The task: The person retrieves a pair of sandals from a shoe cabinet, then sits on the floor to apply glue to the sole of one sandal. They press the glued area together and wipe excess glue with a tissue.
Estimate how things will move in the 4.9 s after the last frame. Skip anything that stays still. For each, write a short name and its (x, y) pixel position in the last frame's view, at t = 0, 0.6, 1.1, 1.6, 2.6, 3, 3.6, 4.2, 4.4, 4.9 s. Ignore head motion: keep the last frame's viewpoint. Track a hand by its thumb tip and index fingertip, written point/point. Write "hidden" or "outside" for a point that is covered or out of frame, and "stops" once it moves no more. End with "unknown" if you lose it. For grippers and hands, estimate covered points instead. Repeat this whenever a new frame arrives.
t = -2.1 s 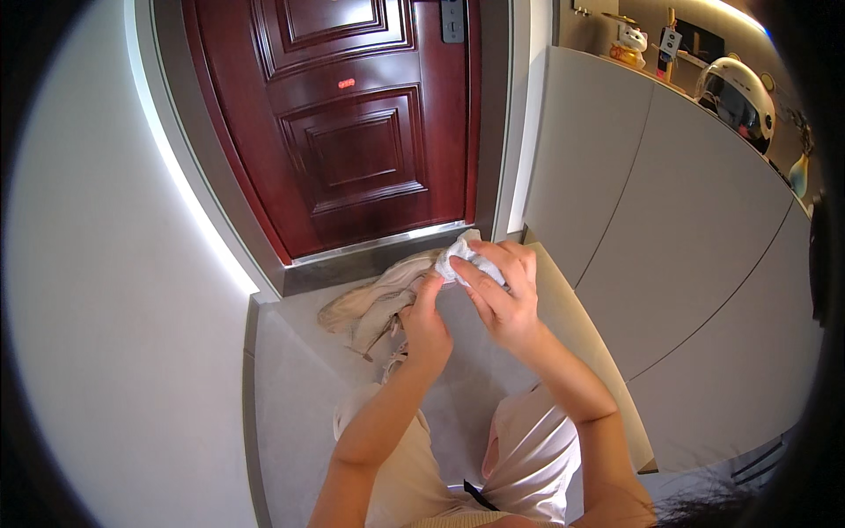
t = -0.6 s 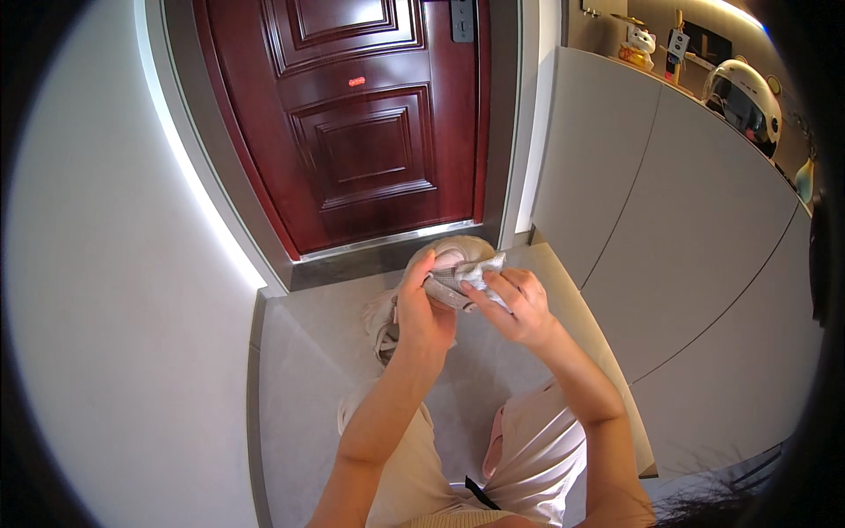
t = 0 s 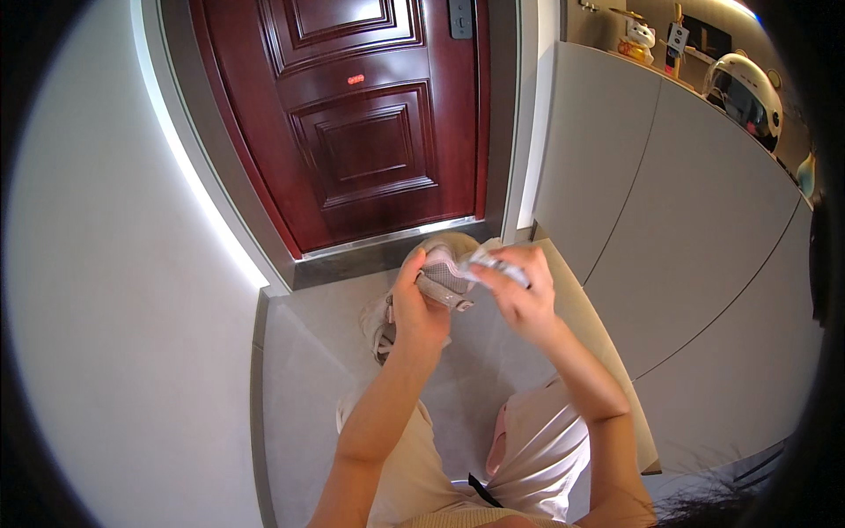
beige and pink strapped sandal: (425, 285) (402, 292) (392, 288) (408, 287) stops
crumpled white tissue: (488, 267) (492, 278) (495, 278) (470, 345) stops
left hand: (417, 252)/(432, 242) (410, 254)/(415, 246) (412, 256)/(414, 251) (448, 268)/(448, 259) (457, 268)/(458, 262) stops
right hand: (490, 283)/(479, 267) (489, 267)/(483, 265) (494, 254)/(497, 265) (489, 280)/(469, 253) (486, 301)/(473, 270) (484, 299)/(470, 270) (483, 293)/(471, 271) (481, 295)/(470, 270) (482, 296)/(475, 270) (479, 302)/(480, 284)

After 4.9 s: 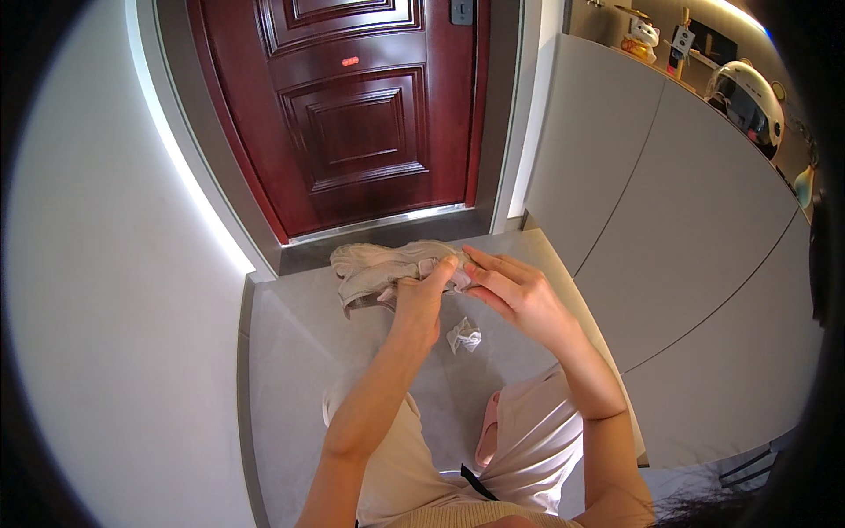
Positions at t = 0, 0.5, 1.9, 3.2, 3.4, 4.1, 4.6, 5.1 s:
left hand: (451, 257)/(448, 253) (453, 264)/(450, 257) (447, 257)/(444, 250) (435, 250)/(439, 251) stops
right hand: (475, 291)/(476, 272) (472, 294)/(472, 274) (478, 285)/(467, 261) (459, 282)/(454, 252) (459, 279)/(454, 252) (462, 281)/(456, 259) (455, 281)/(454, 263) (461, 277)/(461, 264)

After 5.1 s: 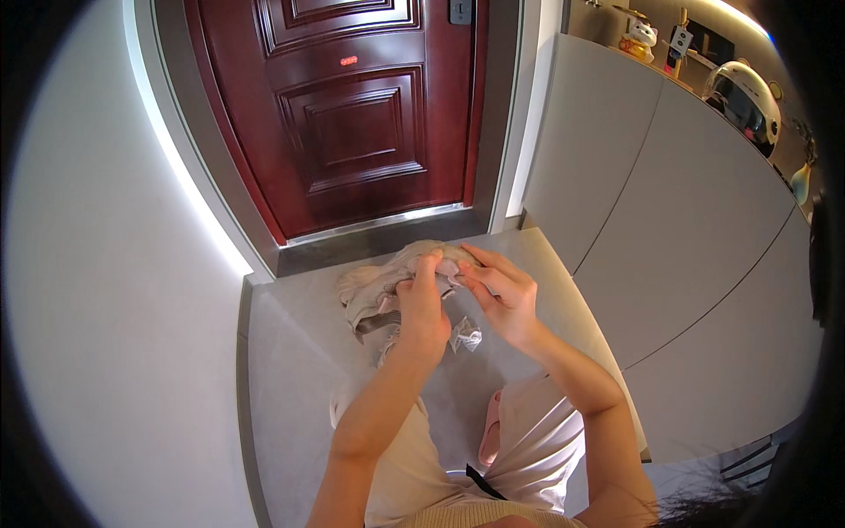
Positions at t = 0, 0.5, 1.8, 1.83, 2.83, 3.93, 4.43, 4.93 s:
beige and pink strapped sandal: (403, 280) (393, 279) (406, 281) (407, 281) (430, 287) (431, 279) (474, 270) (491, 275)
left hand: (435, 253)/(440, 254) (437, 256)/(437, 255) (407, 247)/(438, 240) (408, 247)/(438, 240) (464, 264)/(457, 243) (467, 261)/(461, 242) (440, 290)/(458, 279) (424, 264)/(434, 269)
right hand: (464, 278)/(465, 265) (464, 281)/(469, 273) (478, 274)/(476, 248) (480, 273)/(477, 247) (491, 256)/(478, 228) (487, 274)/(470, 253) (511, 243)/(500, 240) (525, 231)/(511, 234)

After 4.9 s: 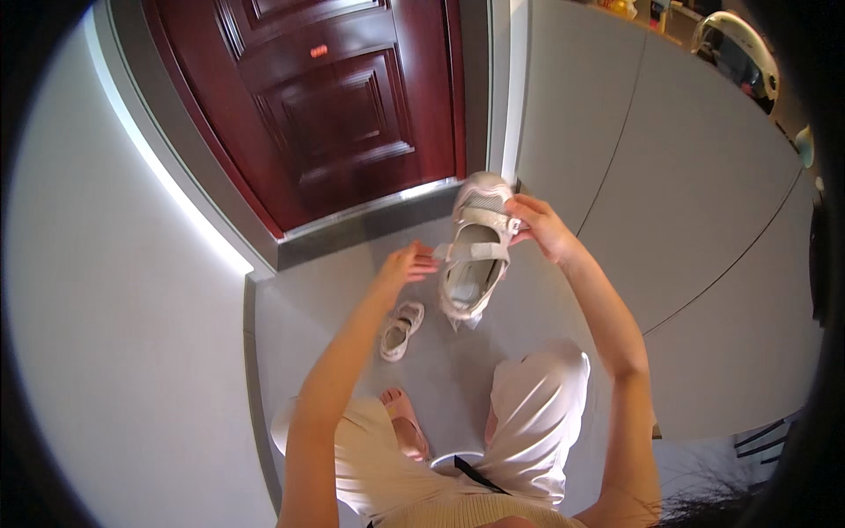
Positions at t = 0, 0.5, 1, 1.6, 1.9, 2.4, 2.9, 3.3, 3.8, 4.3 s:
beige and pink strapped sandal: (477, 251) (512, 315) (515, 326) (507, 321) stops
beige and pink strapped sandal: (401, 330) (400, 334) (440, 273) (473, 240) (451, 273) (289, 286) (322, 249) (328, 250) (345, 250) (344, 246)
left hand: (411, 245)/(423, 249) (389, 345)/(385, 338) (410, 292)/(415, 280) (404, 256)/(421, 217) (432, 280)/(429, 249) (384, 241)/(381, 224) (395, 210)/(394, 207) (417, 229)/(408, 220) (403, 236)/(403, 231) (420, 249)/(416, 237)
right hand: (511, 202)/(498, 206) (530, 292)/(532, 292) (530, 301)/(537, 296) (509, 233)/(506, 202) (492, 250)/(501, 210) (439, 259)/(449, 212) (437, 262)/(435, 222) (442, 246)/(424, 207) (435, 260)/(423, 221) (451, 251)/(434, 226)

